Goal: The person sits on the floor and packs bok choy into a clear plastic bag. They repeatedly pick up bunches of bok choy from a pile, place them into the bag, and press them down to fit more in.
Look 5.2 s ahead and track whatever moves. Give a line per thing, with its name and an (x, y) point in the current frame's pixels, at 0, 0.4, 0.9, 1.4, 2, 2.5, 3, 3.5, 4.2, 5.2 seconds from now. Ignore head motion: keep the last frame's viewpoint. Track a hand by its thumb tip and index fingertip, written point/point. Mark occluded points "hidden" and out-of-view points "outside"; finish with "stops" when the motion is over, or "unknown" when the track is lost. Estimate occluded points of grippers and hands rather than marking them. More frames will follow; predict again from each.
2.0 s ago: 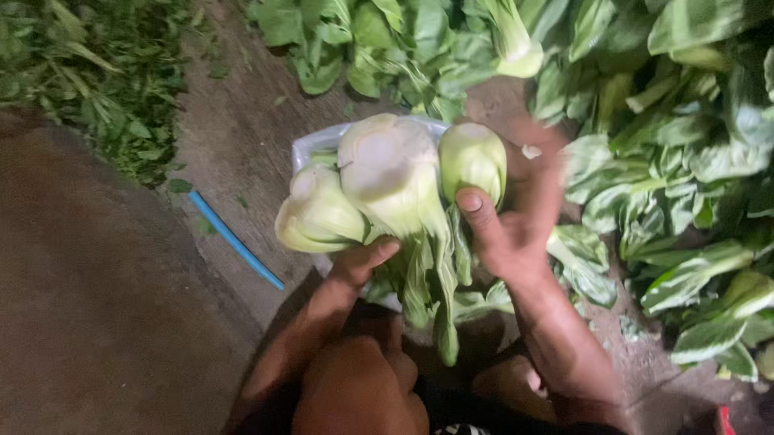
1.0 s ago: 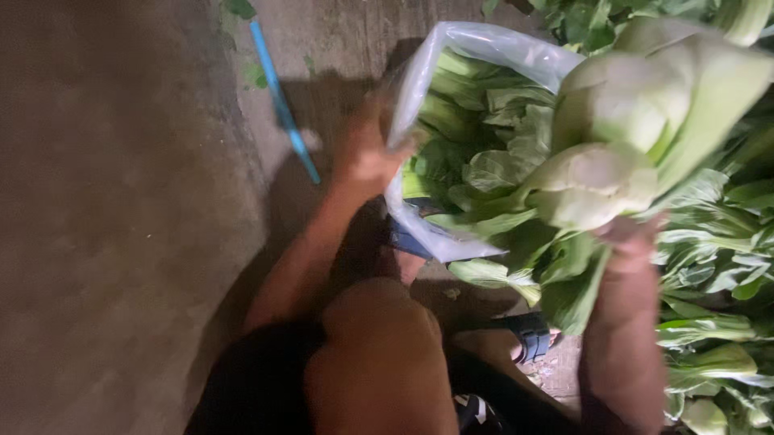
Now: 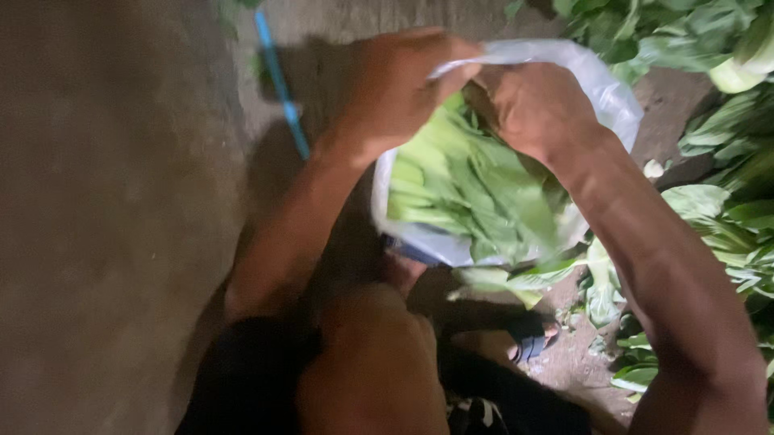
clear plastic bag: (508, 151) (504, 146) (497, 147) (469, 162) (476, 178) (552, 223) (596, 239) (600, 228) stops
bunch of bok choy: (472, 175) (472, 168) (473, 141) (584, 226) stops
bunch of bok choy: hidden hidden hidden hidden hidden hidden hidden (630, 102) (610, 5) (305, 3)
left hand: (470, 71)/(473, 55) (463, 58)/(466, 41) (409, 119)/(383, 62) (367, 191)/(371, 139) (436, 236)/(468, 139) (437, 141)/(444, 124) (516, 169)/(523, 138) (607, 118)/(679, 28) (626, 109)/outside (357, 14)/outside
right hand: (484, 102)/(478, 75) (450, 96)/(458, 64) (418, 195)/(400, 174) (515, 203)/(543, 192) (579, 224)/(587, 217) (660, 277)/(657, 270) (706, 229)/(714, 218) (710, 96)/(704, 62) outside outside

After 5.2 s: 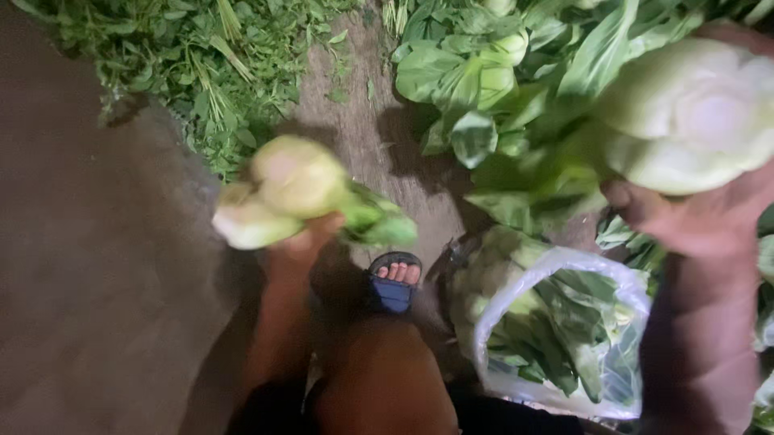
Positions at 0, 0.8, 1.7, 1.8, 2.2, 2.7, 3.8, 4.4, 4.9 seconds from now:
clear plastic bag: (556, 329) (556, 329) (556, 329) (556, 329) (556, 329) (556, 329) (524, 355) (533, 357) (534, 354)
bunch of bok choy: (302, 196) (375, 221) (345, 140) (410, 110) (699, 342) (496, 394) (541, 394) (520, 361) (522, 360)
left hand: (342, 200)/(324, 177) (373, 245)/(381, 231) (361, 191)/(355, 137) (410, 184)/(411, 102) (627, 370)/(657, 268) (464, 421)/(469, 365) (519, 410)/(525, 371) (578, 339)/(577, 322) (571, 356)/(560, 326)
right hand: (569, 176)/(662, 66) (523, 136)/(526, 105) outside outside outside (555, 429)/(567, 392) (601, 424)/(594, 416) (626, 398)/(619, 391) (620, 396)/(614, 393)

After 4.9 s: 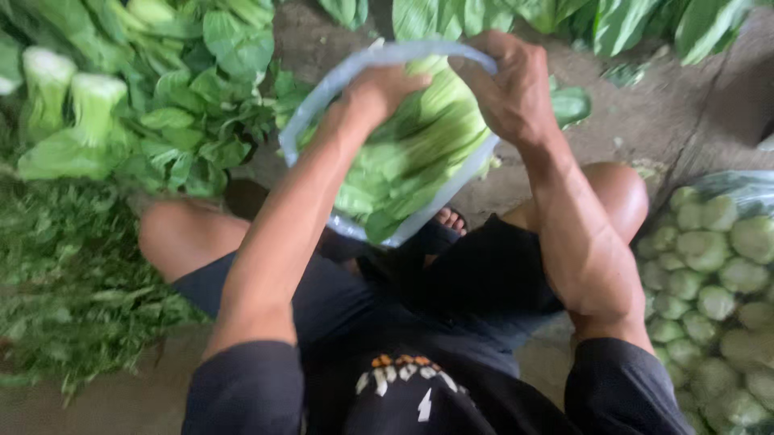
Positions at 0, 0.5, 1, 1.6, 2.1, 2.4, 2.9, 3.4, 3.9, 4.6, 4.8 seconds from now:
clear plastic bag: (389, 143) (387, 146) (388, 154) (390, 148) (390, 142) (393, 129) (359, 101) (376, 87) stops
bunch of bok choy: (409, 147) (423, 148) (411, 166) (402, 152) (123, 208) stops
bunch of bok choy: (87, 127) (87, 127) (87, 127) (87, 127) (87, 127) (87, 127) (87, 127) (99, 172) (112, 219) (115, 205) (101, 228)
left hand: (434, 83)/(416, 70) (454, 134)/(451, 105) (446, 191)/(449, 180) (447, 197)/(446, 173) (385, 169)/(352, 147) (287, 170)/(275, 172) (191, 102)/(113, 62) unknown
right hand: (456, 65)/(461, 65) (478, 129)/(504, 98) (442, 214)/(456, 204) (467, 201)/(474, 182) (488, 114)/(501, 81) (501, 53)/(506, 38) (381, 43)/(380, 12) (187, 156)/(185, 147) (225, 85)/(186, 86) (172, 180)/(91, 119) (97, 168)/(3, 65)

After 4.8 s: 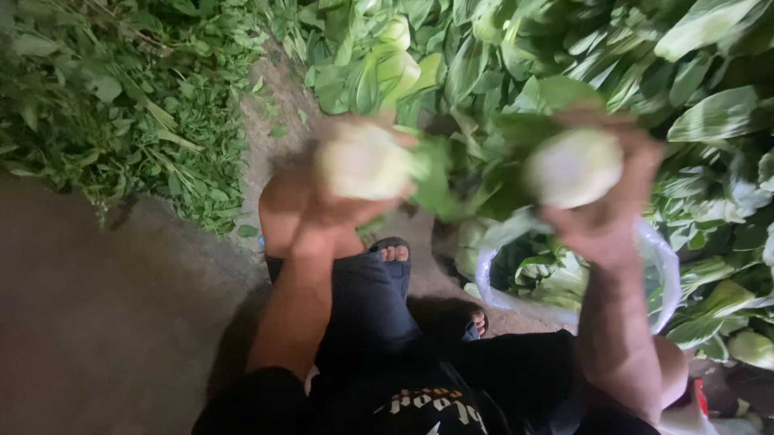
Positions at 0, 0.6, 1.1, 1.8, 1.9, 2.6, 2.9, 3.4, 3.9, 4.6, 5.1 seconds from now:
clear plastic bag: (568, 268) (568, 268) (568, 268) (568, 268) (568, 268) (568, 268) (568, 268) (568, 268) (568, 268) (568, 268) (554, 246)
bunch of bok choy: (369, 163) (391, 193) (319, 183) (345, 165) (366, 169) (363, 199) (350, 240) (347, 204) (458, 292) (576, 350) (527, 252)
left hand: (392, 213)/(379, 144) (408, 228)/(386, 137) (304, 189)/(268, 143) (370, 181)/(342, 126) (377, 188)/(354, 135) (366, 234)/(361, 193) (340, 228)/(334, 194) (331, 217)/(328, 185) (434, 306)/(444, 276) (579, 394)/(593, 317) (494, 211)/(495, 206)
right hand: (541, 203)/(606, 126) (414, 227)/(446, 128) (383, 52)/(421, 46) (534, 136)/(603, 57) (486, 143)/(554, 67) (425, 173)/(428, 151) (472, 83)/(463, 59) (503, 52)/(531, 38) (496, 334)/(582, 304) (550, 368)/(548, 326) (535, 292)/(554, 237)

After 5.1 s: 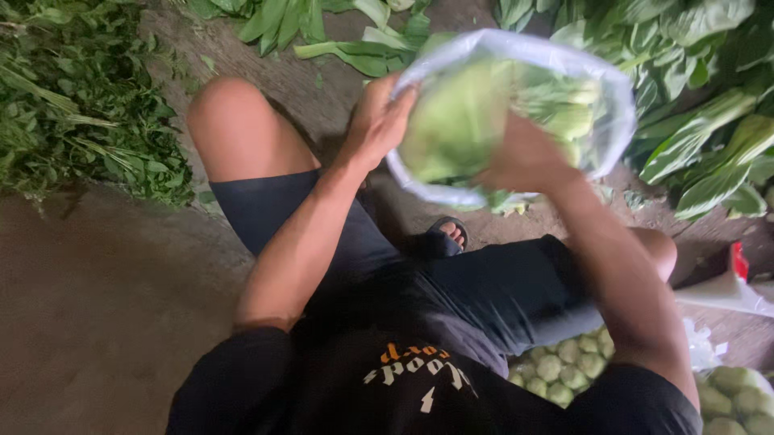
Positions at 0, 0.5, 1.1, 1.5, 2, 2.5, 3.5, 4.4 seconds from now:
clear plastic bag: (510, 118) (501, 108) (509, 105) (504, 113) (497, 121) (492, 122) (476, 130) (510, 141)
bunch of bok choy: (460, 127) (464, 126) (475, 135) (477, 120) (480, 129) (475, 122) (483, 139) (476, 156)
left hand: (412, 90)/(417, 85) (441, 36)/(451, 19) (460, 34)/(463, 45) (408, 138)/(390, 108) (420, 140)/(399, 123) (412, 133)/(401, 109) (436, 179)/(483, 120) (454, 184)/(449, 122)
right hand: (475, 169)/(482, 98) (481, 71)/(462, 37) (438, 89)/(454, 46) (452, 189)/(439, 173) (426, 193)/(425, 169) (434, 162)/(424, 133) (577, 136)/(601, 122) (595, 174)/(630, 151)

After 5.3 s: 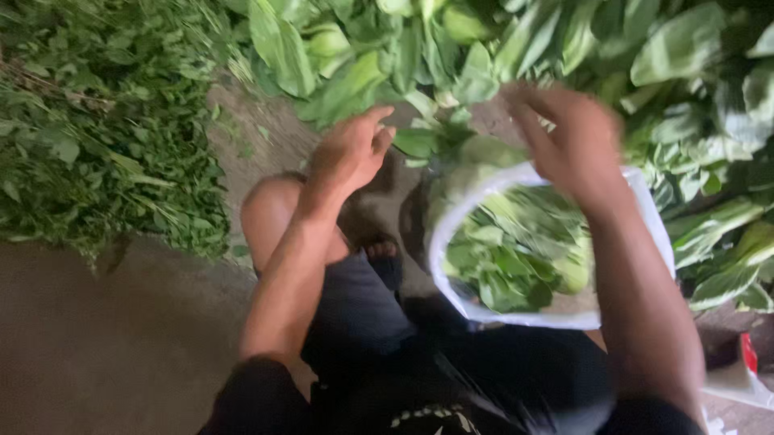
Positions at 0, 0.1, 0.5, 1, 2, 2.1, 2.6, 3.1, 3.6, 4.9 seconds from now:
bunch of bok choy: (463, 24) (444, 21) (361, 76) (234, 117) (205, 154) (203, 149) (258, 131) (237, 157) (249, 196) (512, 315)
left hand: (402, 134)/(398, 113) (393, 128)/(388, 110) (372, 83)/(354, 54) (289, 110)/(247, 84) (227, 157)/(208, 143) (233, 151)/(202, 135) (315, 152)/(290, 112) (296, 184)/(273, 144) (256, 184)/(223, 148) (486, 356)/(490, 295)
right hand: (529, 115)/(523, 94) (445, 27)/(447, 17) (371, 111)/(386, 57) (331, 2)/outside (353, 57)/(336, 23) (348, 65)/(332, 27) (349, 98)/(357, 7) (234, 152)/(212, 62) (392, 67)/(362, 33) (566, 348)/(602, 304)

